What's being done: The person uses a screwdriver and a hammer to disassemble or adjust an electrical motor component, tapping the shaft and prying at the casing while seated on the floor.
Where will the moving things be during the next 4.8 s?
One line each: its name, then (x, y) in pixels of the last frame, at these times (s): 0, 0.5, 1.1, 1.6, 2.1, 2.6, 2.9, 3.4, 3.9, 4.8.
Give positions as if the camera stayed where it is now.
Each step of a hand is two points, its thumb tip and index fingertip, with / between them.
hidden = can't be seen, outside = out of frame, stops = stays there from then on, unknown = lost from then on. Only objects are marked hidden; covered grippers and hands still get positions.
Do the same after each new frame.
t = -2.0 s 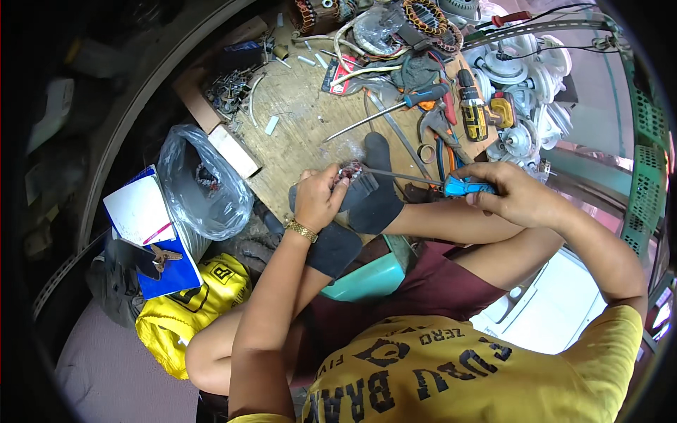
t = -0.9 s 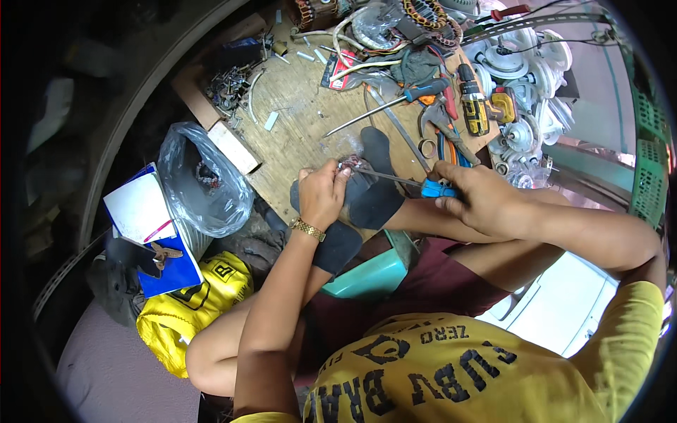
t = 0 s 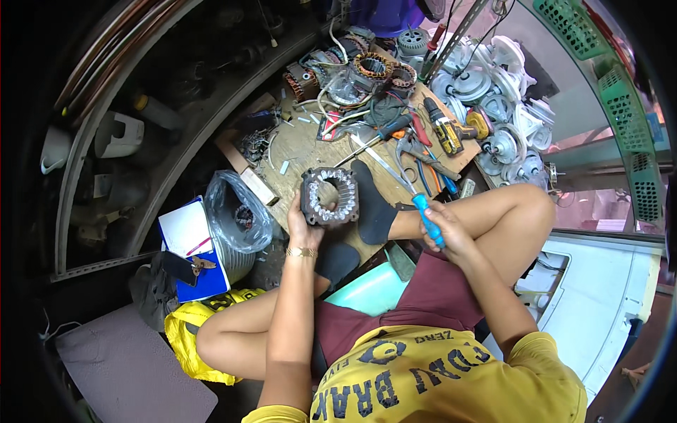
grey metal motor stator: (329, 197) (342, 228) (341, 206) (329, 195) (333, 196) stops
light blue handled screwdriver: (417, 199) (387, 214) (369, 173) (376, 166) (351, 188) (317, 171) (316, 179) (340, 198) (334, 195) (360, 170)
left hand: (297, 190)/(312, 187) (304, 222)/(320, 228) (325, 203)/(322, 209) (314, 192)/(318, 193) (320, 195)/(326, 192) (325, 189)/(328, 192) (325, 195)/(325, 197) (327, 193)/(327, 196) (325, 185)/(328, 187) (324, 187)/(331, 189)
right hand: (426, 211)/(418, 206) (394, 227)/(392, 220) (365, 185)/(361, 187) (385, 182)/(388, 171) (370, 193)/(357, 178) (321, 168)/(324, 162) (317, 179)/(318, 176) (360, 208)/(346, 195) (345, 206)/(340, 187) (379, 176)/(371, 159)

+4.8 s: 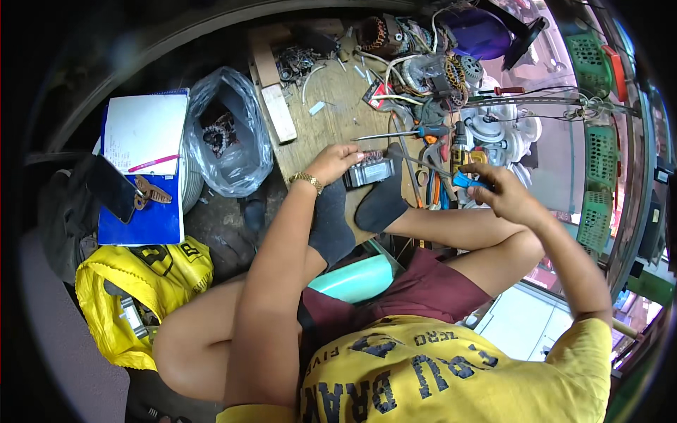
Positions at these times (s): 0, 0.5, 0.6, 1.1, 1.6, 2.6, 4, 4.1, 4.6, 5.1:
light blue handled screwdriver: (450, 176) (424, 167) (416, 174) (391, 167) (416, 194) (418, 161) (413, 208) (414, 214) stops
right hand: (472, 194)/(464, 173) (440, 178)/(431, 162) (427, 185)/(419, 163) (411, 178)/(401, 155) (430, 227)/(426, 191) (432, 170)/(420, 154) (434, 240)/(420, 206) (434, 242)/(421, 207) (428, 238)/(421, 208) (416, 237)/(418, 208)

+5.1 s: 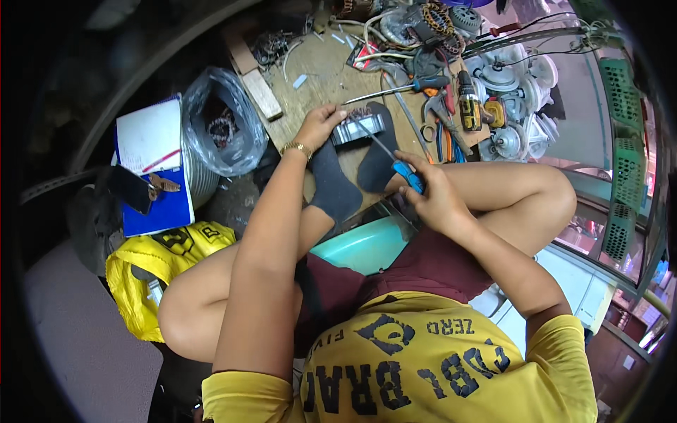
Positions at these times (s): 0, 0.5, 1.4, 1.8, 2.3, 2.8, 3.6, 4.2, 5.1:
grey metal motor stator: (358, 127) (357, 124) (359, 124) (359, 130) (357, 130) (360, 125) (365, 121) (360, 124) (326, 114)
light blue handled screwdriver: (392, 159) (396, 108) (393, 130) (398, 129) (458, 121) (437, 95) (415, 80) (427, 99) (464, 138)
left hand: (345, 112)/(343, 120) (343, 113)/(346, 117) (349, 116)/(347, 119) (346, 120)/(345, 123) (354, 111)/(349, 113) (353, 113)/(344, 120) (355, 114)/(345, 121) (353, 111)/(341, 119) (309, 87)/(302, 90)
right hand: (405, 185)/(401, 152) (417, 118)/(404, 101) (415, 160)/(405, 132) (425, 153)/(416, 123) (487, 141)/(476, 121) (467, 107)/(449, 95) (456, 81)/(429, 74) (457, 109)/(447, 91) (475, 160)/(478, 141)

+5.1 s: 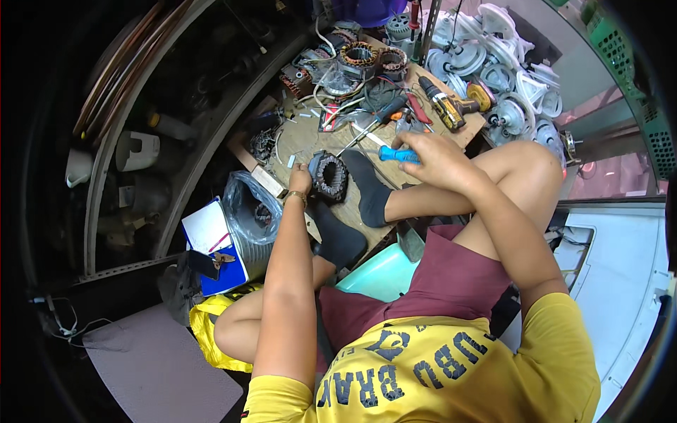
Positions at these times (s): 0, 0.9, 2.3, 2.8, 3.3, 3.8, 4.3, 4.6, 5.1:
light blue handled screwdriver: (382, 152) (395, 123) (338, 144) (306, 145) (328, 154) (332, 151) (306, 151) (320, 151) (338, 161)
left hand: (303, 162)/(302, 165) (327, 168)/(330, 176) (332, 172)/(333, 176) (334, 171)/(335, 176) (336, 175)/(336, 178) (334, 171)/(337, 174) stops
right hand: (404, 165)/(400, 146) (412, 143)/(408, 120) (358, 137)/(348, 132) (311, 137)/(312, 133) (342, 150)/(334, 146) (353, 147)/(341, 142) (315, 139)/(313, 137) (326, 144)/(324, 141) (355, 162)/(343, 154)

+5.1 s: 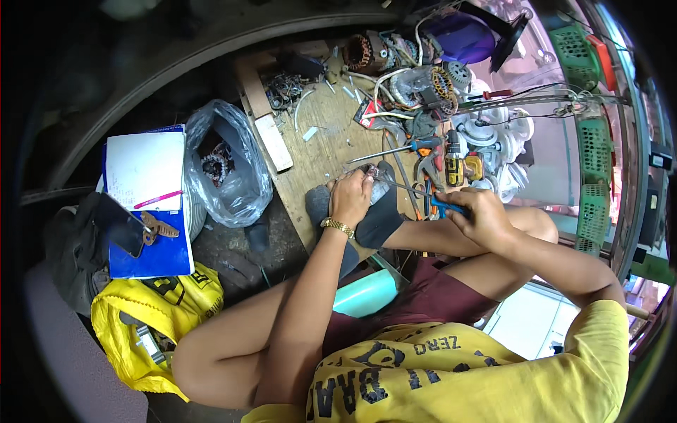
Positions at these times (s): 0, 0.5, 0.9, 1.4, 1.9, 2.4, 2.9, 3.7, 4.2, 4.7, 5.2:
grey metal motor stator: (373, 186) (360, 180) (376, 187) outside (124, 355) (142, 352) (149, 349) stops
light blue handled screwdriver: (428, 197) (467, 215) (493, 203) (463, 188) (452, 186) (432, 189) (471, 183) (534, 191) (453, 168) (444, 160) (444, 166)
left hand: (367, 178)/(361, 183) (346, 168)/(341, 172) (329, 166)/(355, 159) unknown
right hand: (451, 211)/(440, 195) (500, 252)/(498, 224) (518, 242)/(510, 222) (487, 224)/(477, 207) (473, 214)/(465, 200) (452, 218)/(444, 200) (495, 217)/(487, 199) (537, 218)/(532, 209) (448, 183)/(455, 167) (440, 189)/(447, 174) (431, 208)/(440, 195)

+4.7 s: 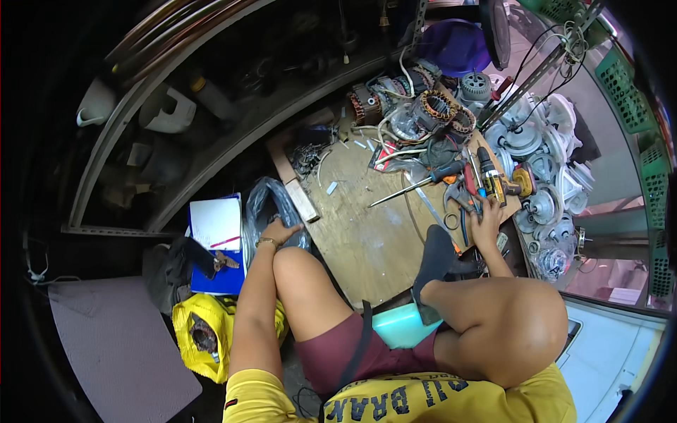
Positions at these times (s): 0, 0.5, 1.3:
clear plastic bag of wire scraps: (272, 215) (275, 218) (286, 231)
left hand: (294, 229)/(278, 225) (276, 210)/(266, 203) (197, 266)/(197, 252)
right hand: (475, 215)/(479, 197) (466, 237)/(472, 221) (470, 293)/(474, 278)

